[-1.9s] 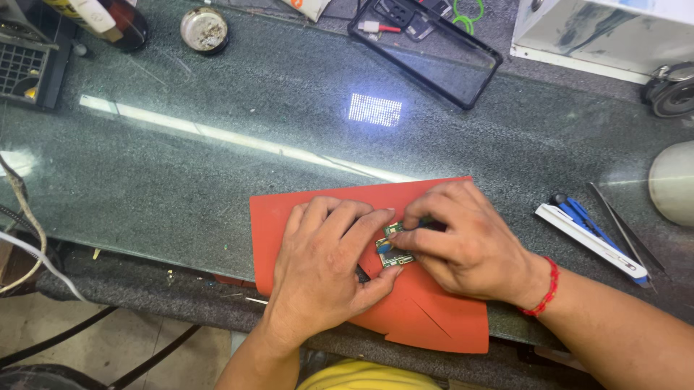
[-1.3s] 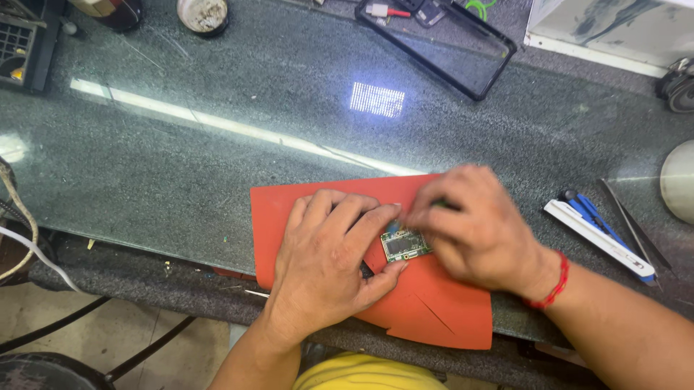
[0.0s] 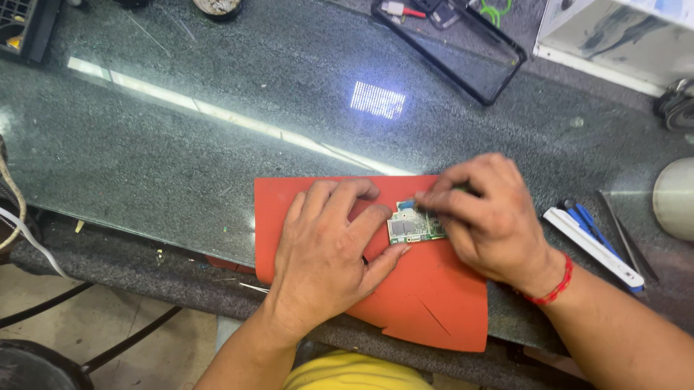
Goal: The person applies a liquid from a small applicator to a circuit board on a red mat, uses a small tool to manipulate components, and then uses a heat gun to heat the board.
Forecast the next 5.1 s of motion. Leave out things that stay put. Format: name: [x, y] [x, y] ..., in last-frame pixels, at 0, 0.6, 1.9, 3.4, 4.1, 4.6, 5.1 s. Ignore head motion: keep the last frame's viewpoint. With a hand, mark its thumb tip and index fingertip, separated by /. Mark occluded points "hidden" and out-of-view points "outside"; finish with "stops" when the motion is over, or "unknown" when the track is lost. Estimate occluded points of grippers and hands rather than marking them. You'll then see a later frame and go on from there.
blue and yellow toothbrush: [419, 203] [433, 214] [431, 215] [423, 225] [428, 220] [434, 215] [414, 237]
left hand: [401, 252]/[387, 217] [399, 268]/[382, 228] stops
right hand: [436, 206]/[422, 205] [447, 214]/[438, 214] [451, 216]/[442, 214] [444, 226]/[434, 226] [443, 217]/[437, 214] [452, 214]/[444, 214] [439, 238]/[429, 240]

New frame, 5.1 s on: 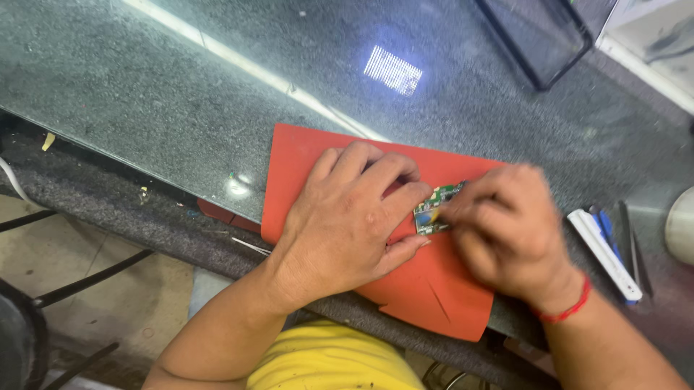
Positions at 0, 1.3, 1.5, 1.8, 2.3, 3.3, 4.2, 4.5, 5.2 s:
small green circuit board: [439, 210] [455, 203] [457, 202] [455, 204] [455, 205] [441, 203] stops
blue and yellow toothbrush: [437, 214] [484, 197] [480, 197] [492, 202] [486, 192] [439, 212] [448, 202] [441, 216] [448, 199]
left hand: [417, 243]/[426, 190] [423, 237]/[431, 187] [422, 236]/[431, 185] [418, 240]/[429, 185] [420, 241]/[428, 189] [420, 240]/[426, 187] [419, 239]/[417, 202] [419, 237]/[418, 200] [417, 239]/[423, 191]
right hand: [463, 220]/[455, 221] [508, 202]/[504, 198] [505, 207]/[497, 199] [513, 209]/[502, 201] [508, 200]/[500, 191] [468, 224]/[460, 220] [468, 209]/[463, 204] [463, 230]/[454, 217] [469, 203]/[464, 197]

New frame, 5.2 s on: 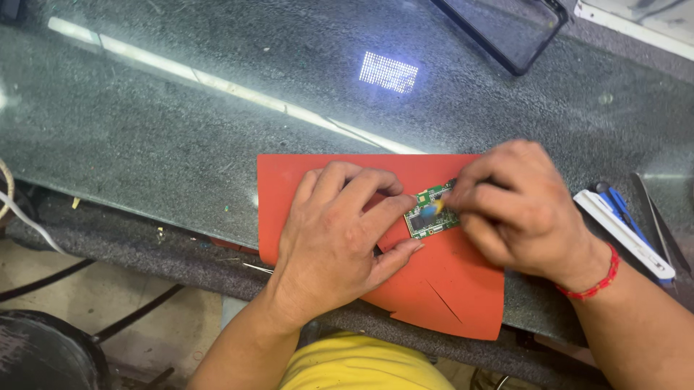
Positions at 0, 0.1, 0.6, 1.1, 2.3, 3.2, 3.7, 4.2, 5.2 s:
small green circuit board: [433, 211] [428, 215] [428, 214] [431, 211] [425, 209] [431, 218] [413, 222] [416, 217] [414, 216]
blue and yellow toothbrush: [440, 206] [430, 204] [434, 213] [450, 224] [423, 231] [445, 201] [436, 192] [433, 215] [428, 232]
left hand: [412, 250]/[409, 204] [410, 252]/[409, 205] [413, 252]/[409, 203] [412, 252]/[405, 206] [408, 252]/[402, 218] [410, 256]/[408, 213] [402, 249]/[405, 185] [402, 240]/[404, 193] [402, 254]/[401, 202]
right hand: [463, 206]/[454, 202] [457, 211]/[445, 206] [451, 215]/[445, 210] [474, 230]/[462, 221] [451, 236]/[440, 232] [464, 202]/[454, 202] [448, 192]/[445, 196] [456, 214]/[450, 214] [448, 236]/[439, 226]

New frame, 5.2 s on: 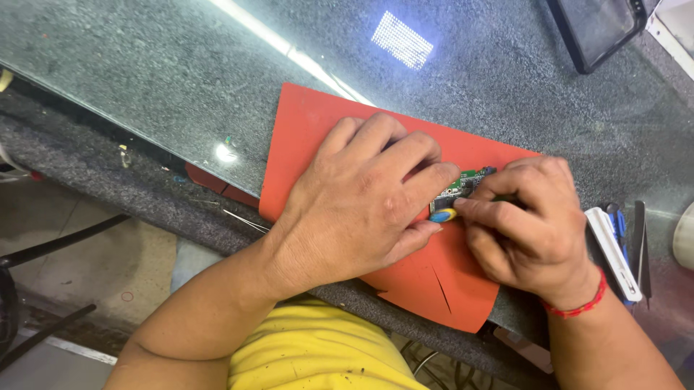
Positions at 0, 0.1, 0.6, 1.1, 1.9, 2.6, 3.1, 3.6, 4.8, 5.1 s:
small green circuit board: [458, 192] [458, 196] [479, 209] [485, 205] [489, 208] [483, 194] [482, 192] [460, 187] [444, 212] [439, 203]
blue and yellow toothbrush: [453, 212] [464, 199] [520, 165] [532, 171] [531, 180] [527, 162] [508, 160] [507, 152] [528, 141] [486, 217]
left hand: [430, 230]/[451, 172] [431, 226]/[448, 176] [440, 236]/[452, 183] [438, 222]/[447, 177] [445, 232]/[447, 200] [438, 227]/[439, 194] [449, 230]/[437, 192] [415, 217]/[460, 157] [420, 239]/[446, 174] [432, 241]/[424, 177]
right hand: [472, 220]/[469, 208] [485, 198]/[480, 192] [528, 169]/[532, 160] [540, 181]/[541, 169] [533, 190]/[538, 178] [530, 169]/[530, 159] [513, 170]/[515, 157] [511, 163]/[515, 151] [532, 154]/[543, 135] [496, 251]/[491, 220]

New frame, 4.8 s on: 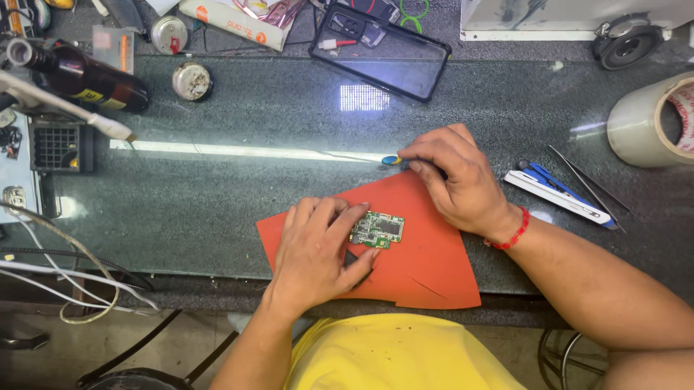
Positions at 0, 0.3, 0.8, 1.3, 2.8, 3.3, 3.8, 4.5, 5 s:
blue and yellow toothbrush: [403, 160] [406, 220] [403, 226] [395, 233] [386, 241] [391, 229] [401, 226] [400, 233] [401, 236]
left hand: [373, 254]/[363, 207] [382, 252]/[353, 215] [375, 256]/[362, 219] [374, 254]/[362, 219] [376, 260]/[363, 223] [378, 257]/[365, 220] stops
right hand: [415, 164]/[406, 154] [433, 237]/[403, 221] [431, 232]/[403, 221] [415, 245]/[391, 238] [407, 240]/[388, 241] [411, 232]/[391, 229] [420, 228]/[402, 228] [414, 225]/[403, 229] [418, 232]/[397, 230]

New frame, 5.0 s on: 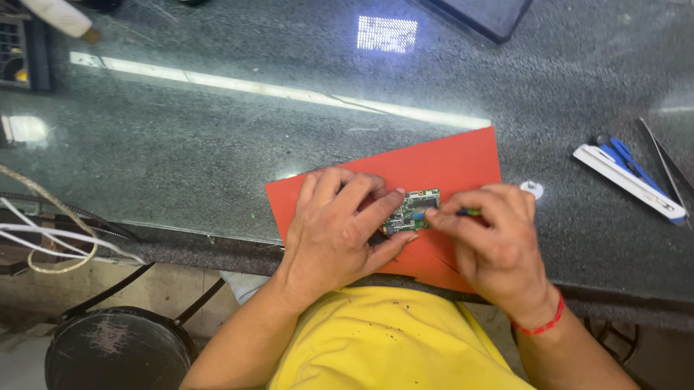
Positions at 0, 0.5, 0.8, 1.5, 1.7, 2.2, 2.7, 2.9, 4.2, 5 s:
blue and yellow toothbrush: [435, 214] [445, 209] [444, 206] [442, 208] [424, 210] [439, 212] [453, 193] [445, 196] [453, 199] [444, 191]
right hand: [454, 211]/[432, 208] [467, 205]/[447, 204] [456, 217]/[440, 217] [454, 214]/[437, 217] [443, 217]/[427, 217] [454, 221]/[438, 226] [456, 199]/[448, 207] [450, 207]/[436, 210] [461, 196]/[450, 196] [456, 197]/[445, 204]

